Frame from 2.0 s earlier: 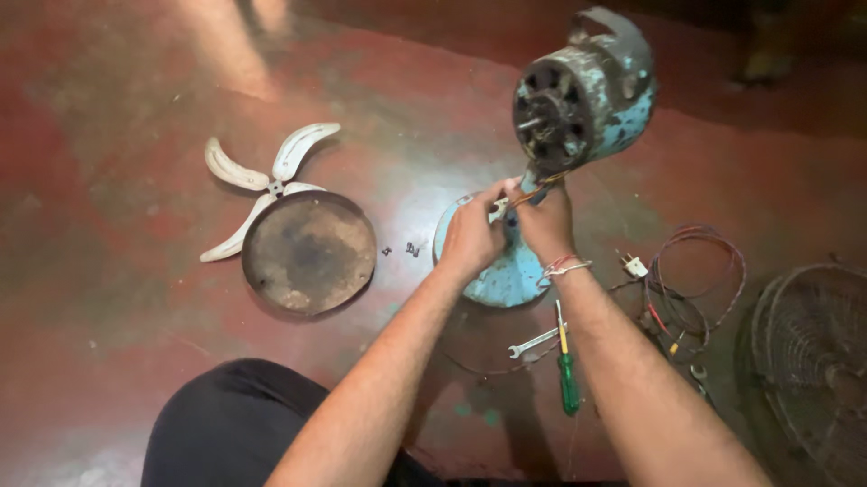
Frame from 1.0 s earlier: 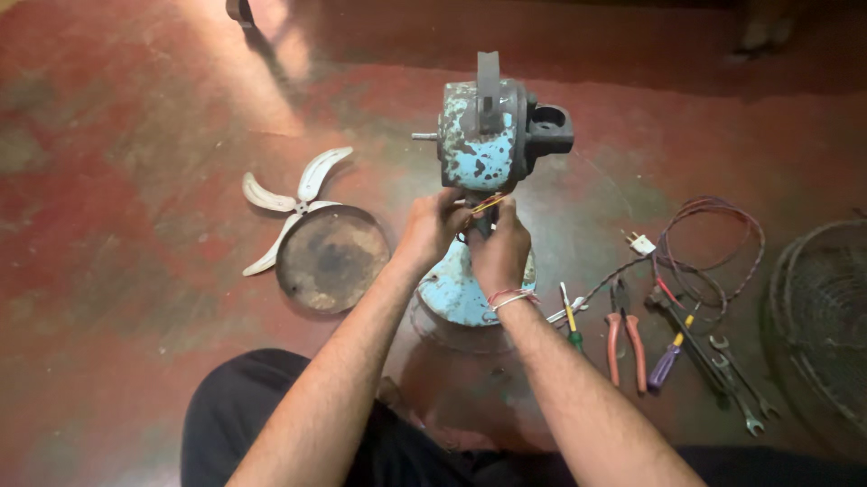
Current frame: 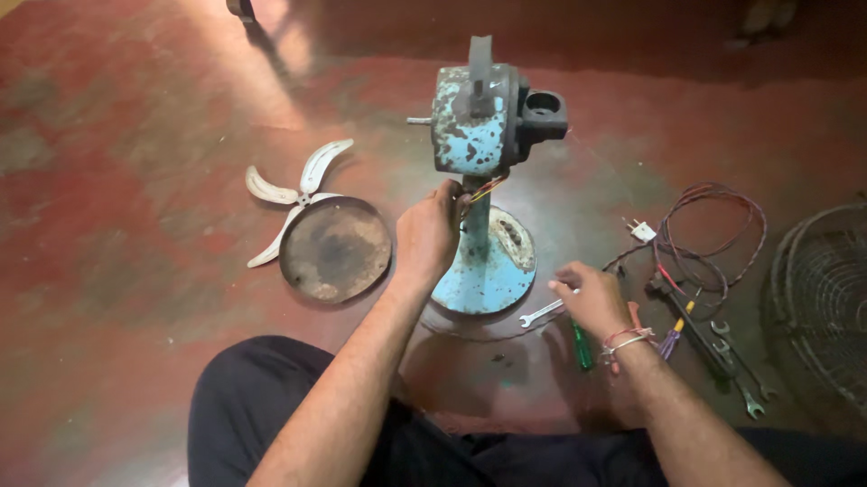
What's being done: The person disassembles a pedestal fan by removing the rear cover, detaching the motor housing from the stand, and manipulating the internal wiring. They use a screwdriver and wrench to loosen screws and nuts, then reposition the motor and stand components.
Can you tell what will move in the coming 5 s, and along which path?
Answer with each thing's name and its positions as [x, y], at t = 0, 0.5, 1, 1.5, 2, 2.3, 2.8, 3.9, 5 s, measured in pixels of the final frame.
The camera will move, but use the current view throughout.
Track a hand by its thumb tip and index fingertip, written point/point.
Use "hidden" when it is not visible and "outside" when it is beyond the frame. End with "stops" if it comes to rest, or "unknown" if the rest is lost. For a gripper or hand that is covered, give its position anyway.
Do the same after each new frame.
small silver open-ended wrench: [545, 311] [545, 311] [545, 311] [545, 311] [516, 343] [493, 327] [426, 281] [402, 248] [323, 271]
left hand: [465, 199]/[455, 199] [471, 226]/[470, 220] [504, 298]/[493, 287] [492, 311]/[480, 299] [455, 286]/[438, 279] [456, 286]/[442, 272] [479, 235]/[479, 237] [468, 218]/[454, 200] [464, 205]/[464, 185]
right hand: [552, 283]/[559, 275] [586, 285]/[593, 278] [604, 300]/[605, 292] [543, 314]/[540, 312] [540, 327]/[532, 323] [520, 312]/[511, 303] [528, 261]/[533, 257] [517, 236]/[519, 235] [490, 250]/[492, 243]

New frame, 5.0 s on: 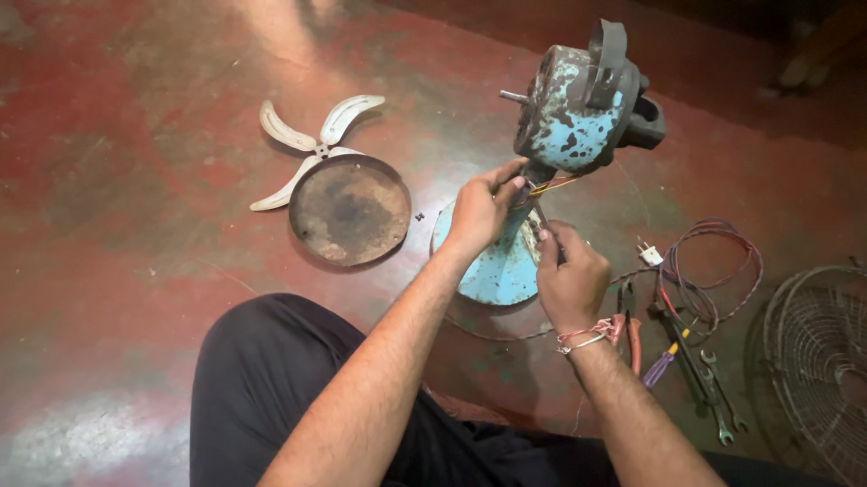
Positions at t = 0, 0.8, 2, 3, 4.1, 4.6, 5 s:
right hand: [546, 231]/[548, 225] [538, 220]/[536, 218] [545, 222]/[545, 209] [554, 215]/[557, 209] [545, 218]/[545, 215] [548, 216]/[554, 218] [535, 218]/[536, 216]

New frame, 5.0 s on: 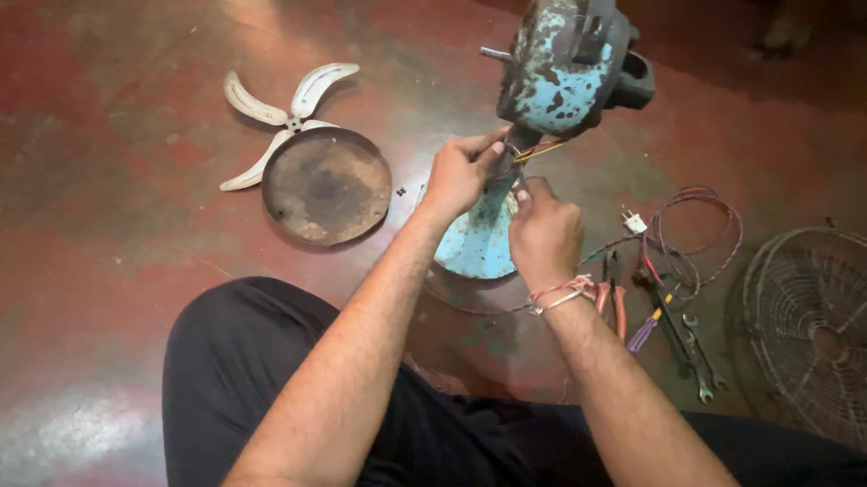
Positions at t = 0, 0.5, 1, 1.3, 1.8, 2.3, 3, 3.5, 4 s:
small silver open-ended wrench: [522, 177] [600, 224] [587, 271] [596, 301] stops
larger steel open-ended wrench: [695, 365] [695, 365] [695, 365] [695, 365] [695, 365] [704, 359] [702, 341] [701, 260] [595, 204]
left hand: [500, 147]/[508, 129] [493, 213]/[472, 217] [561, 303]/[557, 293] [592, 301]/[590, 290] [706, 381]/[724, 358] [690, 398]/[715, 377] [689, 395]/[678, 385] [707, 300]/[684, 306] [582, 225]/[573, 232]
right hand: [520, 191]/[522, 189] [589, 236]/[587, 240] [574, 280]/[591, 280] [611, 264]/[622, 262] [727, 351]/[727, 341] [722, 370]/[723, 362] [714, 363]/[726, 359] [706, 272]/[699, 279] [631, 199]/[638, 188]

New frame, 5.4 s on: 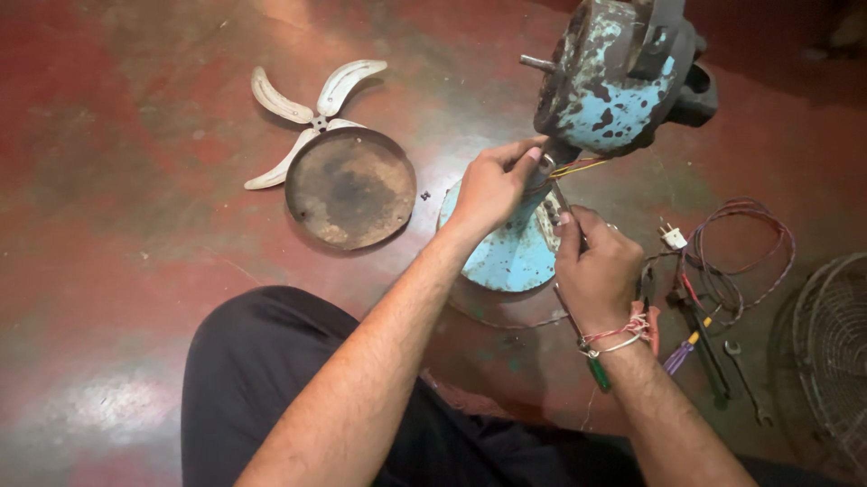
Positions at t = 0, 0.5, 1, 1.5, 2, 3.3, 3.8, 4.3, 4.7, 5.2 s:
larger steel open-ended wrench: [564, 203] [571, 198] [563, 178] [580, 173] [603, 185] [619, 219] [618, 210] [624, 207] stops
left hand: [536, 153]/[543, 141] [536, 162]/[542, 140] [556, 185]/[546, 131] [549, 180]/[545, 138] [547, 173]/[532, 157] [557, 163]/[535, 159] [558, 157]/[543, 151] stops
right hand: [567, 216]/[567, 211] [572, 210]/[582, 212] [583, 186]/[572, 220] [586, 177]/[587, 174] [614, 183]/[631, 193] [637, 235]/[622, 223] [635, 228]/[620, 211] [642, 225]/[626, 207] stops

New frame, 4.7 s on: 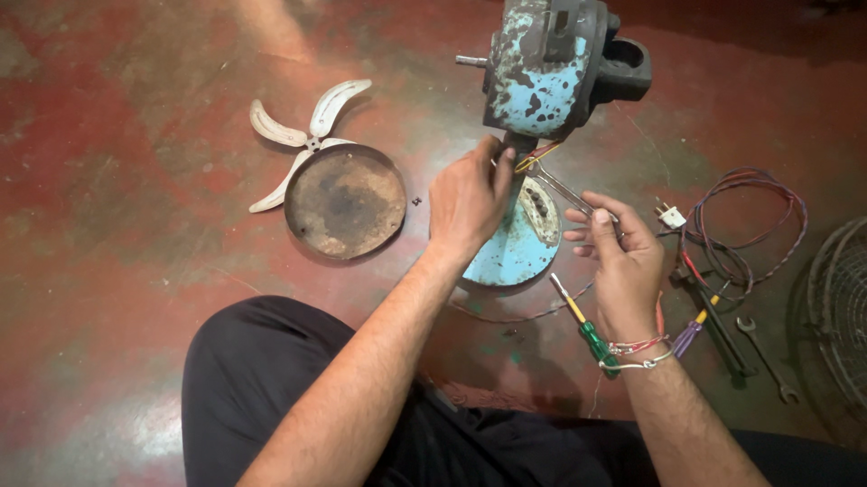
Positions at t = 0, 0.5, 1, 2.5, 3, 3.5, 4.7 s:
chipped blue fan motor housing: [549, 68] [549, 68] [549, 68] [549, 68] [549, 68] [549, 68] [537, 54]
larger steel open-ended wrench: [569, 195] [570, 195] [571, 194] [578, 259] [563, 279] [564, 240] [534, 274]
left hand: [509, 153]/[499, 159] [509, 154]/[498, 157] [510, 155]/[495, 156] [533, 297]/[524, 291] [520, 288]/[516, 288] [538, 126]/[445, 83] [555, 82]/[519, 21]
right hand: [599, 212]/[585, 196] [600, 213]/[586, 197] [603, 212]/[589, 196] [601, 238]/[591, 248] [571, 261]/[564, 272] [585, 231]/[571, 236] [553, 262]/[542, 270]

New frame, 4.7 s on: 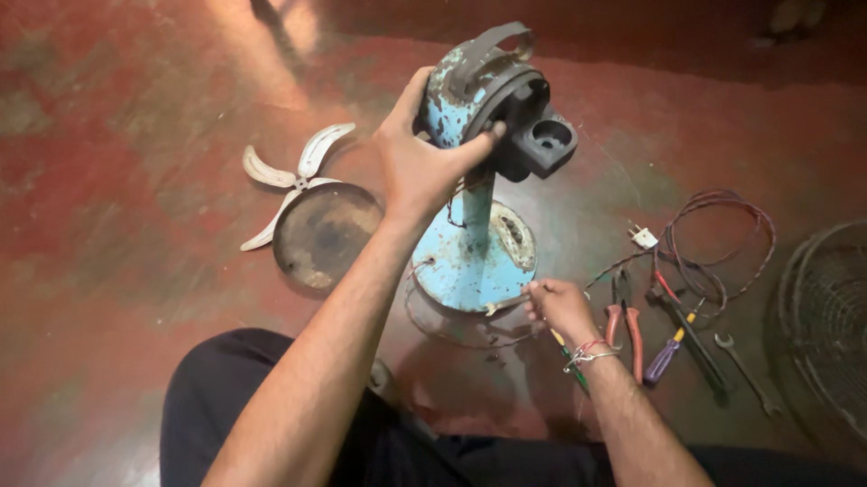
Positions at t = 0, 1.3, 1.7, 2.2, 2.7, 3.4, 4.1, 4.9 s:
chipped blue fan motor housing: [485, 103] [503, 114] [513, 122] [523, 124] [510, 122] [507, 124] [526, 113] [561, 96]
larger steel open-ended wrench: [516, 300] [520, 329] stops
left hand: [499, 128]/[462, 77] [487, 154]/[439, 90] [464, 147]/[483, 145] [465, 145]/[489, 163] [468, 140]/[496, 169] [453, 122]/[478, 157] [481, 136]/[511, 132] [503, 123]/[536, 145]
right hand: [535, 287]/[526, 296] [471, 198]/[473, 164] [576, 124]/[529, 122] [559, 137]/[518, 132] [592, 89]/[521, 106] [539, 91]/[568, 80] [506, 179]/[543, 67] [576, 161]/[556, 55]

